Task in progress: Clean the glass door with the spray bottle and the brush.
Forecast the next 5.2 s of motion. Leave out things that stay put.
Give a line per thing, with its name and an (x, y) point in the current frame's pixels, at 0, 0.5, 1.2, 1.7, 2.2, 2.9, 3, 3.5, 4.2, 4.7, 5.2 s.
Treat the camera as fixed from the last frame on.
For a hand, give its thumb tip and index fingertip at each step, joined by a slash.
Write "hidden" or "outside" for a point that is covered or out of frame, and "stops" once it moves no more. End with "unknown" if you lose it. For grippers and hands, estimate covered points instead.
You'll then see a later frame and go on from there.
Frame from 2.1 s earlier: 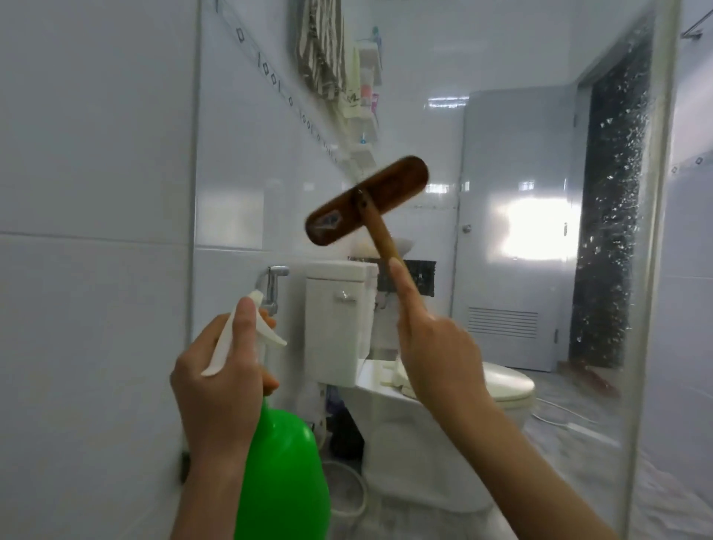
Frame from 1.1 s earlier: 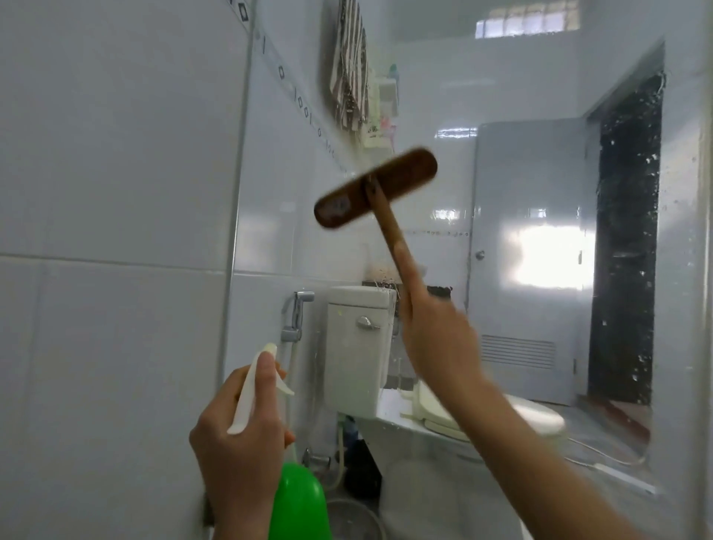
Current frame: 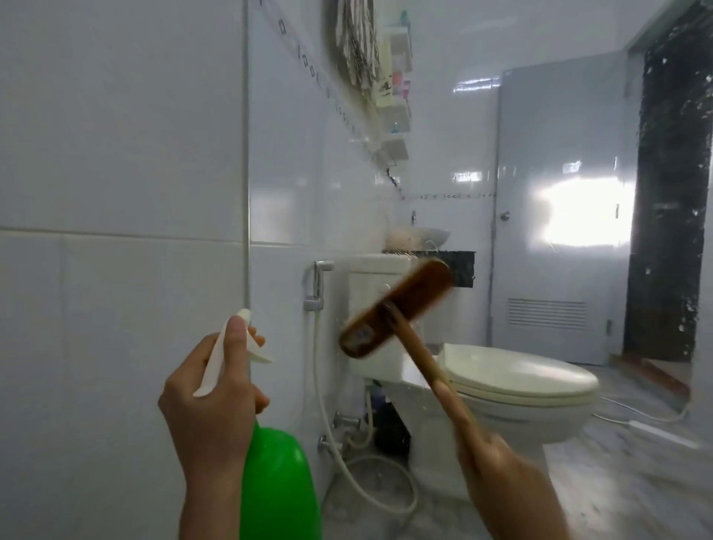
green spray bottle: (274, 468) (359, 479) (432, 486) (460, 477) (443, 492) outside outside outside outside outside outside
wooden scrub brush: (397, 314) (512, 347) (567, 240) outside (695, 362) (513, 430) (509, 397) (583, 452) outside outside (422, 473)
left hand: (227, 319)/(261, 334) (324, 311)/(354, 334) (408, 310)/(428, 334) (421, 303)/(451, 323) (417, 300)/(443, 319) (382, 508)/(405, 518) (376, 520)/outside outside outside outside outside
right hand: (441, 436)/(446, 369) (544, 484)/(547, 421) (582, 384)/(602, 322) outside (672, 519)/(705, 465) outside/(539, 531) outside/(538, 497) outside outside outside outside

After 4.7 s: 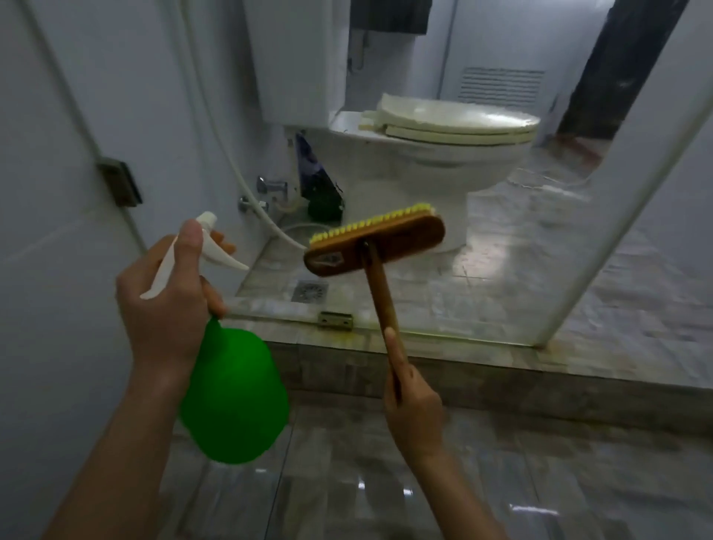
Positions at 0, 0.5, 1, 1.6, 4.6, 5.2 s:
green spray bottle: (231, 376) (167, 367) (135, 392) (116, 407) (279, 401) (302, 411)
wooden scrub brush: (374, 248) (328, 149) (306, 208) (218, 214) (439, 350) (576, 222)
left hand: (179, 212)/(223, 224) (84, 208)/(131, 215) (66, 236)/(119, 245) (30, 244)/(83, 250) (270, 256)/(290, 275) (288, 265)/(314, 273)
right hand: (385, 366)/(393, 326) (349, 290)/(353, 244) (331, 334)/(331, 289) (296, 343)/(267, 280) (443, 456)/(458, 412) (521, 349)/(555, 318)

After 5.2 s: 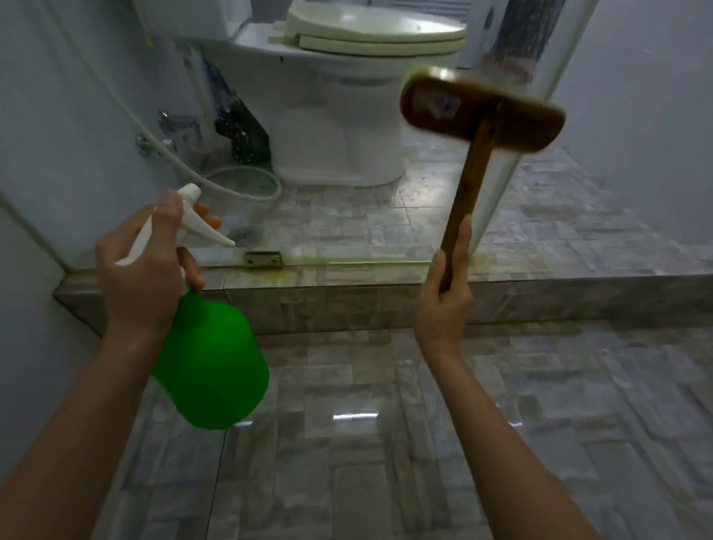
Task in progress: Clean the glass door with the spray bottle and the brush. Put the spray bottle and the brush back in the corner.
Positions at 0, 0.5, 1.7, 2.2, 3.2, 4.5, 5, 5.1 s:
green spray bottle: (209, 345) (218, 343) outside (17, 428) (154, 368) hidden hidden hidden
wooden scrub brush: (482, 120) (406, 117) (241, 244) (246, 244) (328, 270) outside hidden hidden
left hand: (162, 188)/(197, 196) (181, 191)/(216, 202) outside outside (125, 251)/(154, 248) unknown
right hand: (438, 259)/(467, 224) (387, 258)/(409, 218) (263, 354)/(251, 309) (294, 354)/(275, 304) (314, 359)/(323, 311) unknown

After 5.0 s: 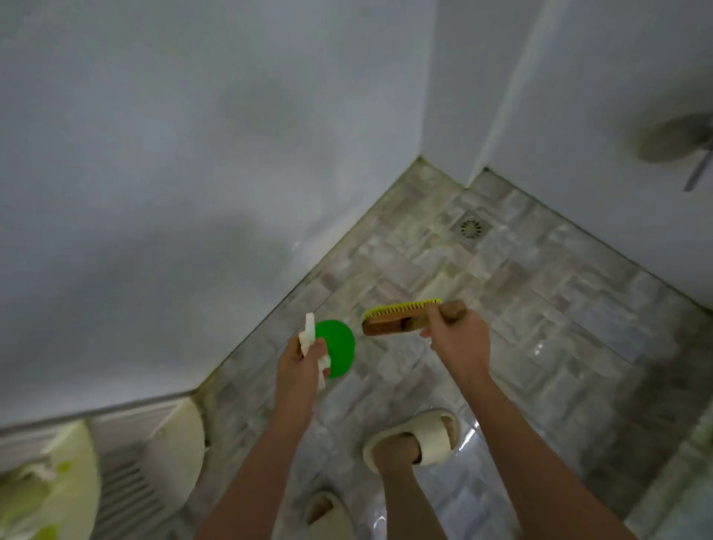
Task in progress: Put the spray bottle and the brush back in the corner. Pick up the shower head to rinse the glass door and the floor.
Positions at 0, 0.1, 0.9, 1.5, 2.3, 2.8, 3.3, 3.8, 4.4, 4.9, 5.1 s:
green spray bottle: (331, 347) (290, 383) (249, 372) (236, 371) hidden hidden hidden hidden hidden hidden hidden
wooden scrub brush: (405, 318) (366, 335) (288, 336) (291, 325) (291, 325) hidden hidden hidden hidden hidden hidden
left hand: (321, 345)/(320, 344) (276, 372)/(280, 371) (232, 358)/(234, 356) (220, 366)/(209, 363) unknown
right hand: (431, 301)/(426, 328) (377, 313)/(381, 338) (245, 316)/(265, 318) (266, 332)/(275, 314) unknown

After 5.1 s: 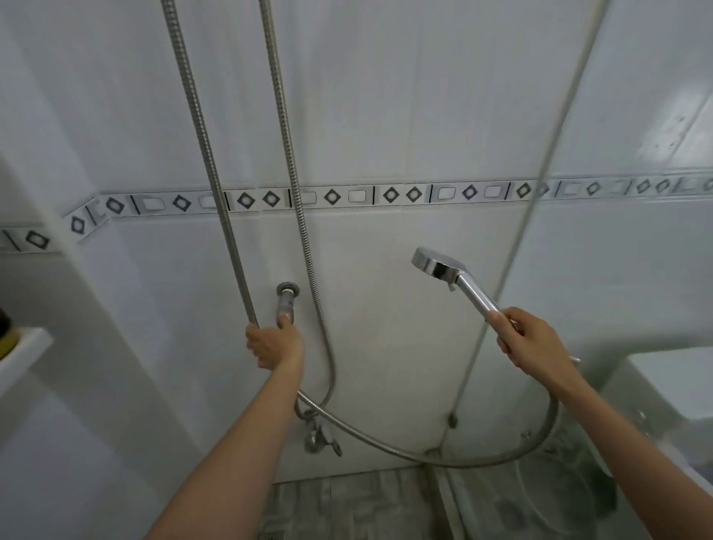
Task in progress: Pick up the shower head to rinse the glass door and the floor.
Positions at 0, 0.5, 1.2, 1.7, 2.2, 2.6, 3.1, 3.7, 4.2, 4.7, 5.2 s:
chrome shower head: (452, 275) (475, 280) (489, 279) (561, 299) outside hidden hidden hidden hidden hidden hidden
metal shower hose: (368, 439) (361, 406) (334, 447) (359, 406) (400, 472) (426, 511) (461, 536) (460, 423) (495, 339) (514, 212) (514, 149)
left hand: (281, 314)/(258, 329) (285, 305)/(304, 315) (279, 440)/(279, 423) (330, 391)/(333, 367) (365, 490)/(300, 443) outside/(413, 538) outside (493, 499)/(484, 504) (561, 385)/(534, 340) (611, 171)/(575, 127) (605, 41)/(570, 17)
right hand: (490, 311)/(496, 333) (511, 325)/(510, 346) (522, 330)/(517, 347) (574, 361)/(575, 368) outside unknown

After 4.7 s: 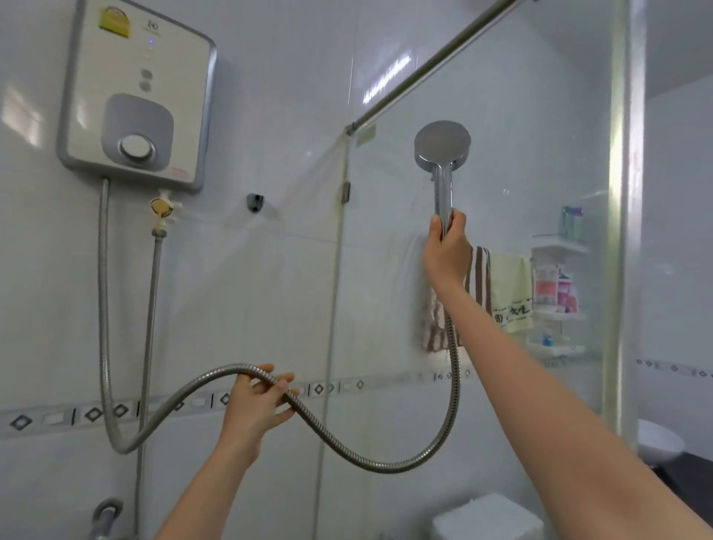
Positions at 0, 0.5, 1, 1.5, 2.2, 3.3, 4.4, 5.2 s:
chrome shower head: (442, 167) (403, 92) (381, 93) (452, 70) (562, 117) (598, 525) (460, 504) (363, 429)
metal shower hose: (295, 403) (289, 360) (288, 363) (314, 387) (379, 472) outside outside outside
left hand: (284, 383)/(275, 368) (275, 346)/(269, 337) (277, 352)/(271, 347) (298, 372)/(291, 365) (352, 439)/(348, 424) outside outside outside
right hand: (440, 217)/(440, 223) (405, 139)/(406, 143) (385, 136)/(387, 137) (454, 121)/(458, 123) (597, 167)/(590, 173) outside outside (370, 493)/(374, 479)

